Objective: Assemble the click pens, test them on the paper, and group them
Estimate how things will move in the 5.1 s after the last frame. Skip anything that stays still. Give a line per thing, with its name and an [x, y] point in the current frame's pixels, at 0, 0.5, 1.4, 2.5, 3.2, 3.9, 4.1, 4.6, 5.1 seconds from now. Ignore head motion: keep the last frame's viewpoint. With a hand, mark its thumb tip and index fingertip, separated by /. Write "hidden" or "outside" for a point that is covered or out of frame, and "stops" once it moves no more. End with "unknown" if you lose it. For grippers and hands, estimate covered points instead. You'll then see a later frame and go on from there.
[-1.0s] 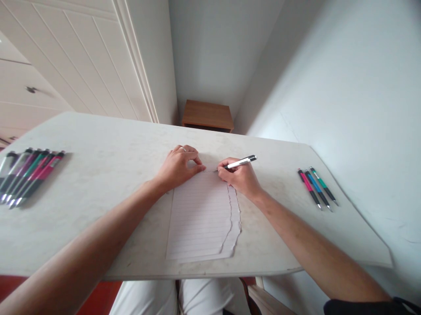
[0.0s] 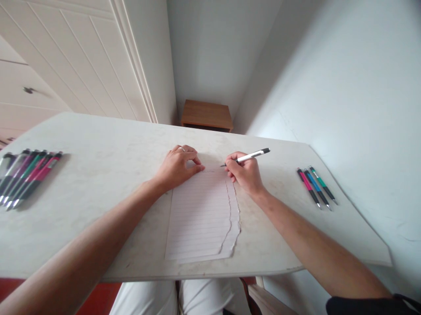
white click pen with black grip: [246, 157] [242, 159] [253, 159] [250, 162] [273, 167] [298, 181] hidden hidden hidden
right hand: [225, 162]/[225, 165] [230, 153]/[225, 158] [270, 134]/[233, 138] [236, 155]/[244, 163] [270, 160]/[274, 157] [294, 165]/[288, 159] [282, 164]/[276, 158] [285, 171]/[283, 167] [270, 163]/[272, 160]

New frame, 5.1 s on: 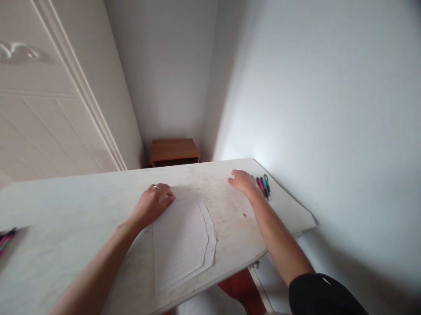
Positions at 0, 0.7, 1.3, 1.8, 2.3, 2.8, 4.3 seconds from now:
pink click pen: [5, 242] [5, 242] [5, 242] [5, 242] [5, 242] [5, 242] outside
green click pen: [268, 184] [265, 182] [262, 180] [260, 180] [261, 182] stops
left hand: [174, 196]/[173, 198] [174, 196]/[173, 197] [174, 196]/[173, 197] [174, 196]/[173, 197] [174, 196]/[173, 197] [173, 196]/[173, 197] outside/[4, 261]
right hand: [230, 179]/[232, 176] [254, 180]/[253, 178] [257, 186]/[262, 187] [258, 187]/[259, 185] [263, 191]/[262, 191] [252, 192]/[249, 187] [177, 204]/[177, 208]

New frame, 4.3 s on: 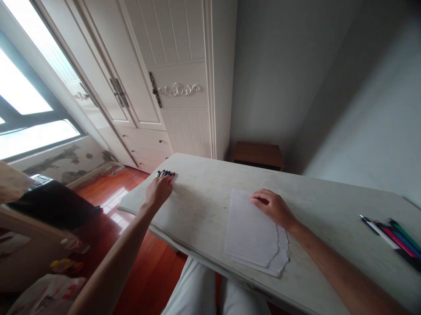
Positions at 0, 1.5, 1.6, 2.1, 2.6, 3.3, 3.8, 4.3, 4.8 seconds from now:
pink click pen: [169, 181] [266, 165] [264, 164] [257, 160] [266, 160] [276, 161] [264, 175] stops
left hand: [171, 183]/[172, 183] [256, 180]/[247, 175] [255, 182]/[247, 176] [250, 177]/[247, 176] [247, 177]/[242, 177] [247, 179]/[242, 177] [252, 196]/[254, 194] [253, 196]/[253, 201] [251, 198]/[251, 187]
right hand: [253, 198]/[251, 201] [252, 195]/[252, 186] [252, 195]/[253, 185] [259, 189]/[253, 184] [263, 187]/[264, 181] [272, 180]/[267, 187] [261, 187]/[260, 200] [260, 188]/[260, 201] [261, 188]/[261, 196]

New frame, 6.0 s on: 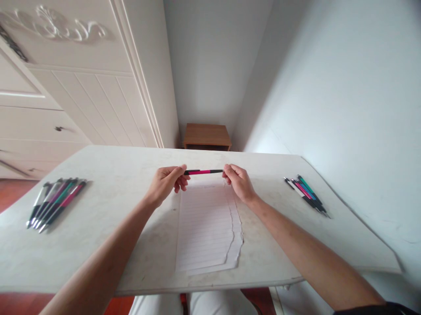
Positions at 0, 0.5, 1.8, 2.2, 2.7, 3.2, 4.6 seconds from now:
pink click pen: [204, 171] [201, 172] [203, 172] [200, 170] [196, 167] [199, 169] [200, 170]
left hand: [189, 166]/[188, 181] [188, 164]/[179, 179] [188, 165]/[180, 178] [185, 164]/[183, 174] stops
right hand: [225, 164]/[225, 178] [223, 165]/[224, 180] [224, 165]/[225, 179] [225, 164]/[226, 178] [218, 184]/[217, 184] [230, 176]/[222, 176] [222, 168]/[221, 179]

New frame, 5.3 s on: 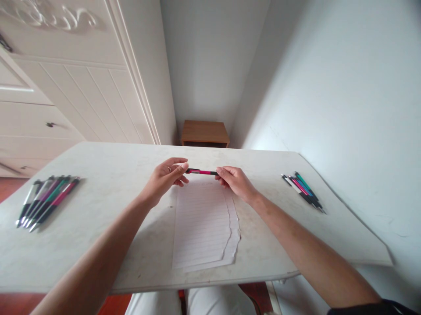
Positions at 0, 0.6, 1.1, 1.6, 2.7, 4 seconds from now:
left hand: [190, 166]/[189, 163] [190, 168]/[188, 180] [191, 166]/[187, 159] [185, 161]/[181, 183] [191, 170]/[189, 176] [195, 177]/[189, 165]

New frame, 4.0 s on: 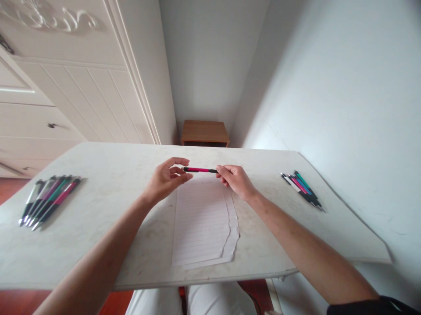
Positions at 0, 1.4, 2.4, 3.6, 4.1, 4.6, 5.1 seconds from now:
pink click pen: [201, 170] [200, 170] [192, 167] [184, 170] [184, 169] [178, 168] [176, 170]
black pen grip section with refill: hidden hidden [212, 169] [220, 166] [219, 167] stops
left hand: [194, 176]/[189, 164] [191, 171]/[185, 160] [186, 166]/[185, 169] [177, 168]/[178, 167] [174, 166]/[181, 164] [172, 168]/[175, 165] [169, 170]/[173, 169]
right hand: [216, 165]/[218, 179] [215, 165]/[217, 179] [217, 166]/[219, 177] [224, 164]/[230, 172] stops

